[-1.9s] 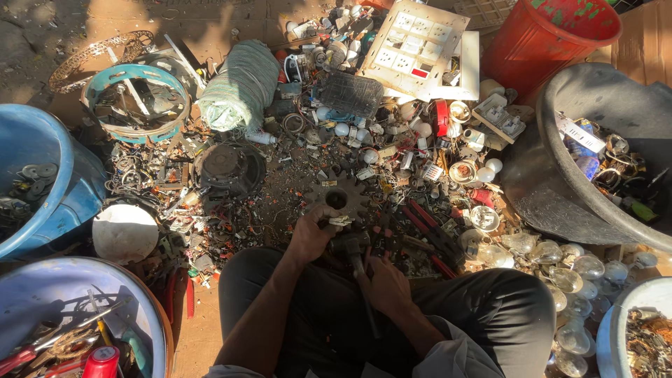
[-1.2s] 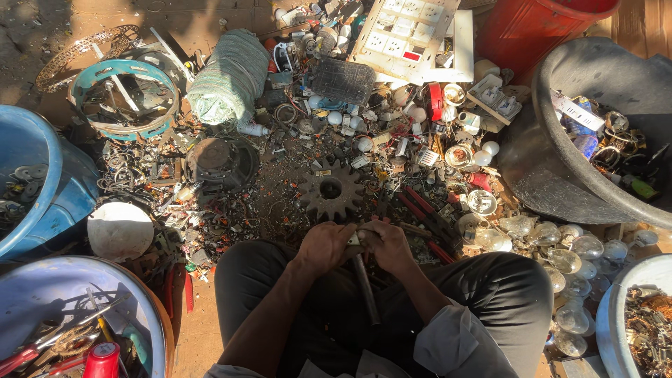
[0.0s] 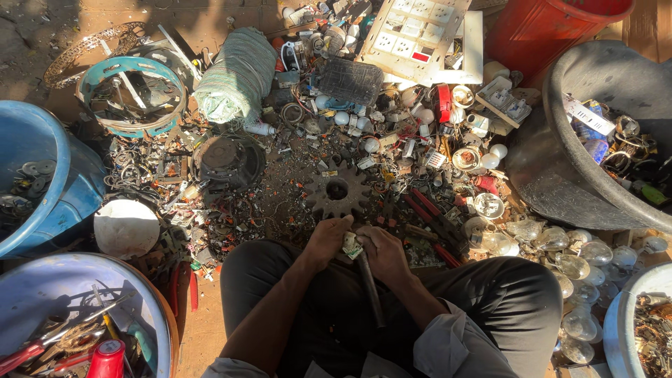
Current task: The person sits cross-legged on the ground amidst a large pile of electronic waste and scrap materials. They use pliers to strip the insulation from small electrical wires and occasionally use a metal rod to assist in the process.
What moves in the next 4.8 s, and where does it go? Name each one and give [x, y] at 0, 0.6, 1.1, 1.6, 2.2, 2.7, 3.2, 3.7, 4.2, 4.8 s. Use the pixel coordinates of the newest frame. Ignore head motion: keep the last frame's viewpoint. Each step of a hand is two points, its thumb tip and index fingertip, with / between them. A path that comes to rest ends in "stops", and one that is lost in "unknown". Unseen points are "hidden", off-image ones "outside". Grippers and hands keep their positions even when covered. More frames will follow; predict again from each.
small white switch piece: [352, 247] [356, 241] [367, 241] [359, 230] [260, 209] [547, 314] hidden hidden hidden hidden
short green wire: [356, 243] [360, 234] [365, 226] [364, 226] [367, 223] [362, 237] [368, 229] [375, 221] [361, 215] [330, 214]
left hand: [354, 215]/[356, 231] [343, 218]/[355, 234] [372, 246]/[377, 240] [363, 239]/[361, 220] [247, 192]/[258, 192] [570, 314]/[579, 312] [423, 252]/[428, 250] [369, 238]/[369, 230] [360, 224]/[363, 230] [334, 217]/[340, 214]
right hand: [360, 237]/[359, 231] [370, 231]/[368, 227] [375, 227]/[373, 225] [368, 229]/[368, 228] [384, 222]/[381, 218] [380, 233]/[380, 227] [411, 220]/[409, 219] [375, 241]/[378, 239] [373, 241]/[376, 235] [407, 214]/[408, 208]

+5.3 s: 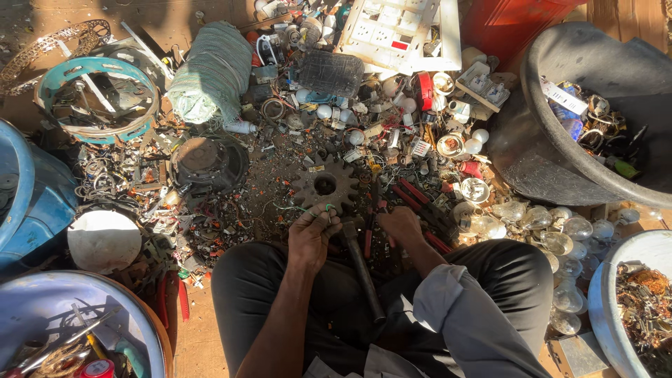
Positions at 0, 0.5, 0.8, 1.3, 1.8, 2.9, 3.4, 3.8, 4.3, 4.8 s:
short green wire: [313, 208] [297, 199] [287, 207] [297, 203] [300, 204] [313, 205] [331, 212] [326, 227] [332, 197] [312, 208]
pliers with pink and black handles: [377, 213] [386, 232] [344, 252] [334, 253] [345, 248] [363, 241] [374, 251] [373, 251] [372, 244] [362, 239]
left hand: [322, 213]/[327, 205] [312, 202]/[315, 195] [302, 205]/[305, 198] [313, 205]/[318, 199] [318, 207]/[324, 202] [319, 224]/[322, 226] [335, 217]/[324, 228] [328, 228]/[321, 244] [331, 208]/[332, 224] [318, 212]/[312, 230]
right hand: [381, 227]/[389, 230] [400, 261]/[385, 253] [357, 283]/[347, 271] [358, 286]/[342, 276] [364, 283]/[353, 275] [378, 251]/[379, 239] [382, 276]/[371, 253] [383, 263]/[377, 250] [376, 266]/[365, 247] [374, 253]/[372, 240]

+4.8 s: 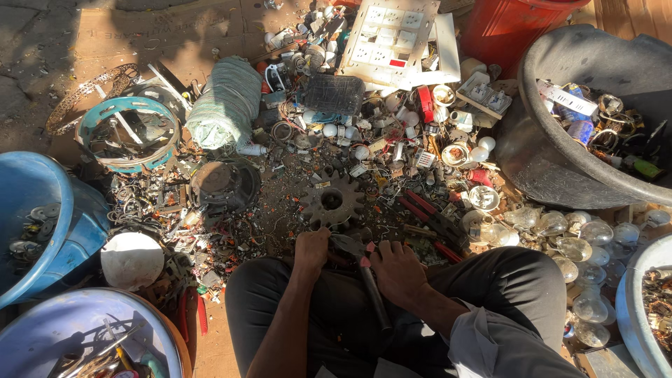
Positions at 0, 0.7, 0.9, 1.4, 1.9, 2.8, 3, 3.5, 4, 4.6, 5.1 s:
short green wire: [320, 226] [337, 235] [338, 232] [340, 225] [336, 227] [335, 234] hidden hidden hidden hidden hidden
pliers with pink and black handles: [368, 254] [370, 265] [372, 267] [374, 258] [377, 252] [371, 260] [372, 258] [369, 261] [374, 256] [370, 261] [373, 257]
left hand: [326, 229]/[321, 248] [335, 233]/[329, 250] [334, 243]/[330, 250] [337, 229]/[335, 247] [321, 221]/[333, 238] [332, 226]/[326, 250] [332, 227]/[327, 256] [333, 238]/[335, 237] [331, 230]/[329, 250] [332, 222]/[324, 244] [330, 223]/[341, 239]
right hand: [383, 268]/[380, 255] [387, 282]/[377, 268] [390, 278]/[382, 266] [387, 281]/[376, 257] [394, 273]/[382, 257] [391, 279]/[380, 263] [389, 271]/[380, 259] [388, 273]/[378, 262] [389, 265]/[383, 254] [387, 277]/[375, 263] [388, 283]/[386, 268]

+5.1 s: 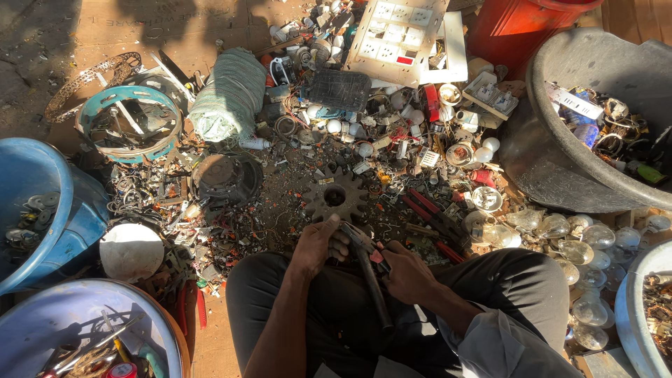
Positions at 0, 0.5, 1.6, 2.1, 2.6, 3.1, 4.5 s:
short green wire: hidden hidden hidden [361, 239] [359, 234] [371, 237] [412, 234]
pliers with pink and black handles: [376, 253] [376, 256] [381, 248] [389, 242] stops
left hand: [334, 218]/[344, 234] [336, 220]/[344, 219] [334, 221]/[338, 221] [359, 235]/[364, 235] [351, 228]/[356, 226] [313, 214]/[320, 214] [360, 246]/[369, 241]
right hand: [390, 279]/[388, 264] [384, 282]/[376, 265] [388, 269]/[384, 251] [366, 245]/[364, 245] [372, 243]/[376, 232] [381, 240]/[377, 241] [422, 253]/[422, 245]

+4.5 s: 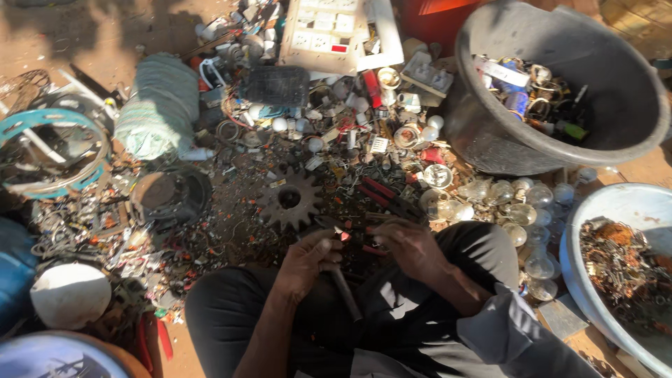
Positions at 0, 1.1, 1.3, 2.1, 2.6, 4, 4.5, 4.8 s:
pliers with pink and black handles: [349, 234] [349, 234] [349, 234] [345, 232] [342, 231] [308, 259] stops
short green wire: hidden hidden hidden [330, 203] [309, 204] [284, 214] stops
left hand: [318, 243]/[327, 236] [297, 245]/[296, 245] [298, 240]/[301, 242] [316, 241]/[320, 233] [305, 232]/[310, 228] [273, 221]/[282, 218] stops
right hand: [377, 241]/[376, 232] [482, 14]/outside [374, 174]/[374, 162] [329, 229]/[323, 222] [348, 238]/[354, 225] [336, 281]/[318, 275] [343, 284]/[307, 269] [340, 287]/[323, 277]

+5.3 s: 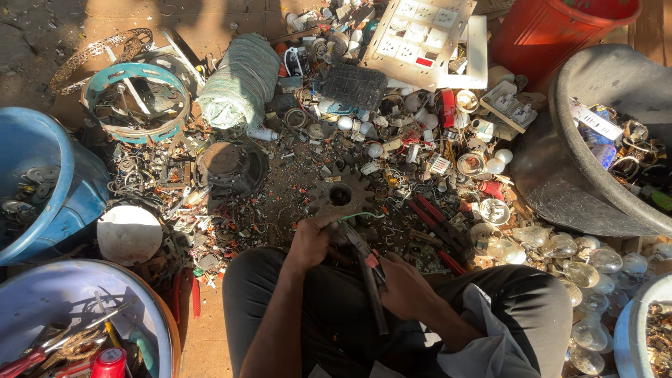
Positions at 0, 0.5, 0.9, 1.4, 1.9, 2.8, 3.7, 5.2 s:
short green wire: [358, 215] [343, 225] [324, 257] [355, 215] [343, 229] hidden hidden hidden
left hand: [335, 224]/[345, 215] [334, 224]/[341, 219] [332, 228]/[328, 233] [334, 212]/[330, 238] [336, 212]/[330, 236] [336, 215]/[324, 234] [339, 214]/[335, 223] [334, 217]/[331, 239]
right hand: [384, 288]/[379, 274] [379, 282]/[378, 266] [376, 289]/[376, 267] [382, 280]/[376, 260] [380, 282]/[378, 272] [385, 272]/[380, 260] [386, 283]/[377, 268] [383, 280]/[387, 267]

